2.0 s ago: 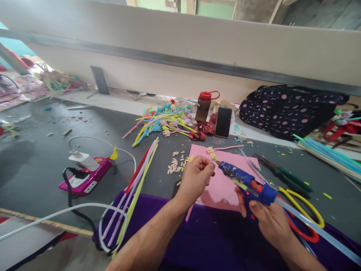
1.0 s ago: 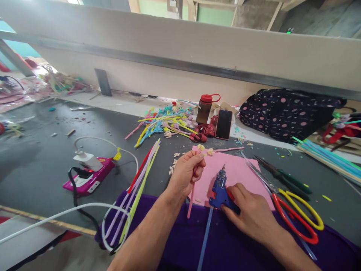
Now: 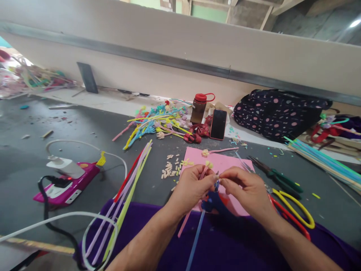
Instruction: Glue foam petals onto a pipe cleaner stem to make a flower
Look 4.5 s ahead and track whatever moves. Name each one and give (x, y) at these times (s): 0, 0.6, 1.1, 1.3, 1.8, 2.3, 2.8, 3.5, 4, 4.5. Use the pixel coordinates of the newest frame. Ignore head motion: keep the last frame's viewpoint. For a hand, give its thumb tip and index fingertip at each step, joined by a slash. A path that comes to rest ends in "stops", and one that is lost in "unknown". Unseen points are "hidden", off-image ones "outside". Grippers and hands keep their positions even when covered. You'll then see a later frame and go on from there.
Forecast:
pink pipe cleaner flower: (193, 200) (195, 201) (199, 203) (203, 191) (209, 196) (193, 204) (195, 210) (193, 214) stops
small pale yellow foam petal: (218, 178) (217, 176) (226, 173) (219, 184) (210, 188) (230, 173) (228, 176) (226, 181) stops
left hand: (218, 176)/(212, 181) (218, 175)/(214, 179) (219, 178)/(224, 181) (213, 169)/(217, 167) (218, 174)/(220, 174) (214, 172)/(217, 179) (224, 180)/(218, 191) (221, 183)/(218, 195) stops
right hand: (220, 184)/(218, 183) (219, 178)/(218, 179) (230, 176)/(227, 178) (223, 186)/(221, 189) (212, 189)/(213, 194) (235, 176)/(232, 176) (235, 178)/(231, 178) (233, 182)/(230, 184) stops

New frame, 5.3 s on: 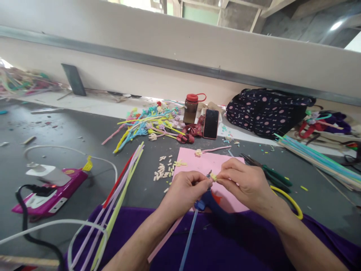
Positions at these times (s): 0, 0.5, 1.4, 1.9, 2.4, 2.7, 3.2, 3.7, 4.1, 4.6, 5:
pink pipe cleaner flower: (183, 215) (181, 210) (181, 210) (181, 210) (195, 205) (199, 200) (210, 206) (201, 202) (198, 205) (197, 205) (195, 203)
left hand: (213, 181)/(211, 192) (210, 181)/(210, 191) (210, 181)/(211, 191) (211, 180)/(212, 190) (201, 171)/(206, 177) (203, 172)/(208, 177) (209, 178)/(215, 179) (209, 175)/(211, 180) (209, 175)/(213, 183) (213, 181)/(214, 189) (211, 177)/(211, 183)
right hand: (221, 180)/(219, 180) (227, 178)/(219, 176) (224, 180)/(214, 178) (227, 180)/(217, 172) (216, 186)/(213, 191) (208, 191)/(203, 194) (202, 195)/(205, 202) (222, 171)/(219, 172) (223, 171)/(218, 167) (225, 174)/(220, 170) (225, 176)/(224, 175)

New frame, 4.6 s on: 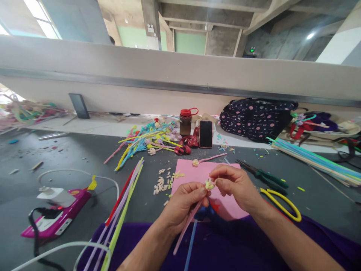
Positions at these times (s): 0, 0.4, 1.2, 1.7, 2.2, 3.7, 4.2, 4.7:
pink pipe cleaner flower: (193, 214) (191, 212) (196, 200) (197, 199) (197, 199) (192, 221) stops
left hand: (206, 190)/(208, 197) (204, 186)/(205, 191) (203, 187)/(205, 190) (203, 188)/(205, 191) (204, 188)/(205, 192) (209, 196)/(208, 205) stops
right hand: (215, 182)/(211, 179) (216, 184)/(215, 183) (212, 184)/(212, 185) (214, 185)/(213, 188) (214, 183)/(213, 188) (215, 193)/(206, 186) (215, 194)/(206, 189) (214, 194)/(206, 191)

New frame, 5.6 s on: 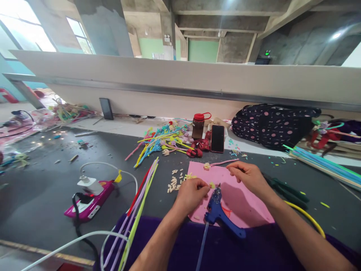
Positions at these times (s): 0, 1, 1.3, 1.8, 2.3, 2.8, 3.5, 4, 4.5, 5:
pink pipe cleaner flower: (202, 196) (201, 200) (202, 201) (189, 216) (191, 219) (190, 222) (211, 227) (211, 225) (211, 230) (210, 229)
pink pipe cleaner flower: (221, 163) (214, 165) (216, 155) (219, 203) (220, 225) (220, 228) (212, 230) stops
left hand: (208, 188)/(208, 193) (209, 191)/(207, 195) (210, 194)/(207, 195) (204, 182)/(207, 182) (213, 188)/(214, 192) (215, 189)/(215, 192) (221, 198)/(224, 203) (222, 199)/(224, 204) (226, 206)/(225, 213) (227, 206)/(223, 210)
right hand: (230, 169)/(225, 170) (216, 164)/(215, 165) (217, 156)/(217, 157) (209, 180)/(212, 187) (215, 199)/(214, 205) (214, 199)/(214, 205) (227, 200)/(223, 187) (227, 199)/(221, 188) (231, 212)/(221, 192) (228, 207)/(220, 193)

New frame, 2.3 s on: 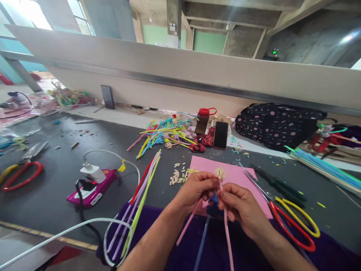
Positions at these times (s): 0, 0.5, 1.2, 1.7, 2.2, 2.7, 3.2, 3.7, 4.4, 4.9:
pink pipe cleaner flower: (195, 210) (195, 214) (216, 219) (216, 217) (217, 222) (215, 221) (217, 216) (218, 211) (218, 212) (199, 218)
pink pipe cleaner flower: (226, 218) (226, 221) (222, 223) (222, 221) (225, 225) (223, 224) (224, 222) (231, 223) (230, 224) (216, 216)
left hand: (219, 182)/(219, 186) (221, 184)/(220, 186) (227, 192)/(229, 197) (228, 193)/(228, 198) (232, 200)/(230, 206) (233, 200)/(228, 203) (229, 193)/(230, 200) (227, 189)/(233, 202) (232, 200)/(233, 201) (222, 191)/(220, 195)
right hand: (220, 193)/(219, 198) (219, 193)/(218, 199) (234, 194)/(229, 181) (234, 193)/(227, 183) (239, 206)/(228, 186) (236, 201)/(226, 187) (238, 185)/(228, 180) (236, 188)/(229, 183) (236, 192)/(230, 185) (283, 181)/(277, 180)

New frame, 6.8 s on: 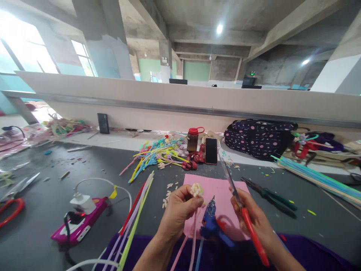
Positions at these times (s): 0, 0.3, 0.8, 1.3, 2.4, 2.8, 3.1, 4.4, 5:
pink pipe cleaner flower: (186, 237) (188, 237) (192, 233) stops
pink pipe cleaner flower: (195, 230) (196, 233) (201, 231) stops
red and yellow scissors: (240, 205) (229, 219) (230, 217) (230, 217) (240, 217) (231, 219) stops
left hand: (205, 199)/(198, 199) (210, 203)/(203, 202) (215, 207)/(208, 205) (216, 207)/(209, 203) (212, 204)/(203, 205) (212, 202)/(203, 203) stops
right hand: (236, 220)/(232, 193) (232, 238)/(227, 205) (226, 237)/(227, 204) (227, 237)/(227, 205) (234, 231)/(229, 203) (230, 238)/(228, 205) (229, 236)/(228, 204) (230, 232)/(230, 201) (229, 233)/(229, 201)

